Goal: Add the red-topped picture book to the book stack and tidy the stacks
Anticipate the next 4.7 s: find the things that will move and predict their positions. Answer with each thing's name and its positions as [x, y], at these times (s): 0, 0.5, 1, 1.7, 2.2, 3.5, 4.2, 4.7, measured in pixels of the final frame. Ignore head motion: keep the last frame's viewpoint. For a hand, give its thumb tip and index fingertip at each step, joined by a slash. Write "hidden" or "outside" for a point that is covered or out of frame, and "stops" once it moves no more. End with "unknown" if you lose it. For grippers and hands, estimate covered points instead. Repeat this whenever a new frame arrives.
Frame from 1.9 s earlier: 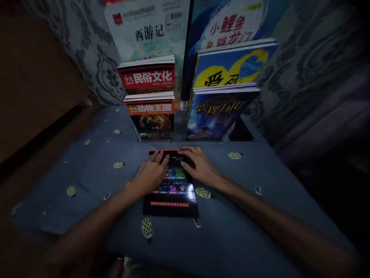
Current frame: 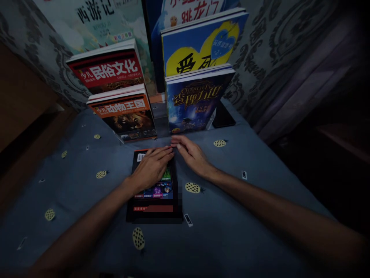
red-topped picture book with black back cover (名胜典故): [154, 180] [154, 180] [155, 180] [155, 173] [153, 169] stops
left hand: [166, 161]/[175, 155] [168, 166]/[178, 163] [178, 224]/[181, 180] [176, 205]/[180, 176] [168, 198]/[179, 184] [136, 155]/[141, 147] [121, 201]/[132, 190] [139, 216]/[153, 205]
right hand: [177, 144]/[169, 137] [174, 148]/[166, 143] [174, 149]/[165, 145] [175, 148]/[166, 144] [174, 150]/[166, 145] [168, 160]/[160, 159] stops

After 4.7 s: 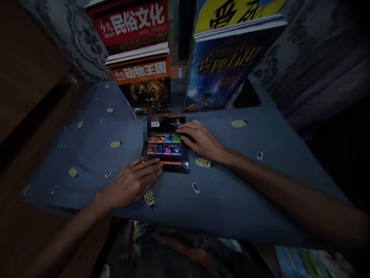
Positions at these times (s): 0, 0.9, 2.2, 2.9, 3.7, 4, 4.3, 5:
red-topped picture book with black back cover (名胜典故): [166, 142] [153, 144] [157, 147] [151, 149] [157, 136] stops
left hand: [152, 179]/[165, 171] [168, 166]/[161, 167] [177, 151]/[175, 145] [158, 139]/[158, 130] [154, 132]/[150, 129] [177, 160]/[178, 146] [173, 164]/[178, 153] [176, 163]/[175, 157]
right hand: [181, 136]/[171, 133] [182, 134]/[176, 132] [196, 132]/[187, 129] [185, 144]/[176, 142] [176, 128]/[169, 118] [176, 129]/[169, 120] [177, 131]/[170, 124] [176, 160]/[171, 141]

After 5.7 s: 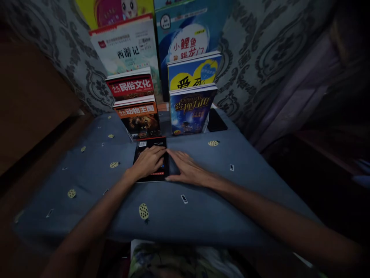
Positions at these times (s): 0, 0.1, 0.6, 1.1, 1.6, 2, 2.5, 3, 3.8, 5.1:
red-topped picture book with black back cover (名胜典故): [151, 158] [151, 158] [151, 158] [152, 159] [152, 159] [151, 158] [152, 158] [151, 158] [152, 158] [140, 167]
left hand: [162, 158]/[167, 151] [163, 154]/[168, 148] [164, 149]/[167, 141] [147, 152]/[152, 146] [142, 151]/[146, 145] [140, 152]/[145, 145] [141, 151]/[145, 145] [139, 151]/[144, 146] [138, 153]/[144, 146] [156, 161]/[156, 153]
right hand: [165, 180]/[163, 149] [165, 180]/[163, 151] [167, 179]/[162, 159] [168, 179]/[162, 160] [159, 169]/[153, 156] [160, 152]/[157, 142] [145, 192]/[138, 168] [137, 206]/[130, 181] [158, 153]/[157, 142] [160, 179]/[151, 176]

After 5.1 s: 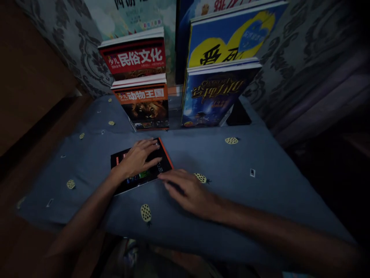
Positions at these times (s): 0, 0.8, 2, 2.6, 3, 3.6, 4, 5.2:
red-topped picture book with black back cover (名胜典故): [142, 164] [142, 162] [148, 167] [170, 162] stops
left hand: [161, 158]/[161, 148] [167, 172]/[167, 160] [146, 138]/[138, 146] [145, 172]/[151, 168] [150, 158]/[155, 151] [163, 145]/[167, 141] [180, 144]/[187, 140] [186, 157]/[194, 151]
right hand: [166, 183]/[155, 178] [179, 157]/[170, 153] [171, 160]/[169, 154] [199, 174]/[183, 170] [197, 172]/[183, 170] [187, 154]/[180, 147] [188, 154]/[180, 147] [193, 140]/[184, 133]

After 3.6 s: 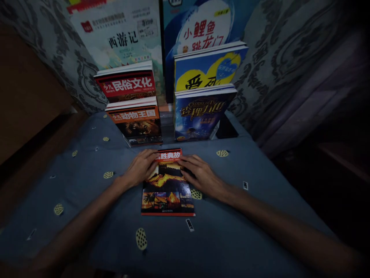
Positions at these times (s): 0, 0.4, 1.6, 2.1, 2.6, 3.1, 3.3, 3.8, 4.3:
left hand: [157, 161]/[161, 156] [174, 159]/[181, 155] [180, 173]/[188, 166] [185, 199]/[198, 191] [188, 220]/[199, 214] [153, 155]/[163, 150] stops
right hand: [181, 170]/[174, 163] [182, 170]/[174, 162] [186, 155]/[177, 148] [185, 157]/[177, 148] [184, 157]/[176, 149] [175, 164]/[173, 154] [161, 172]/[158, 162] [141, 218]/[134, 200] [155, 214]/[148, 188]

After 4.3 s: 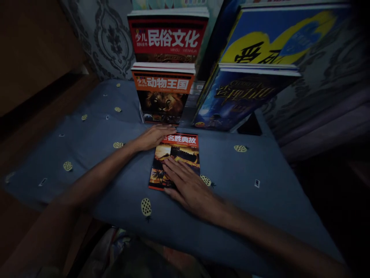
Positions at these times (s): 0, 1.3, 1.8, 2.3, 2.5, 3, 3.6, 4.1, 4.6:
red-topped picture book with black back cover (名胜典故): [176, 161] [177, 163] [178, 164] [181, 132] [174, 126] [167, 90] [167, 80] [164, 86] [165, 88]
left hand: [166, 135]/[178, 133] [161, 129]/[164, 130] [172, 133]/[168, 132] [156, 93]/[164, 106] [151, 102]/[159, 111] [139, 68]/[148, 71] unknown
right hand: [163, 189]/[159, 165] [181, 169]/[185, 146] [190, 159]/[203, 134] [202, 138]/[187, 130] [199, 133]/[185, 123] [191, 104]/[178, 95] [189, 86]/[180, 73] [184, 95]/[177, 91] [184, 96]/[180, 92]

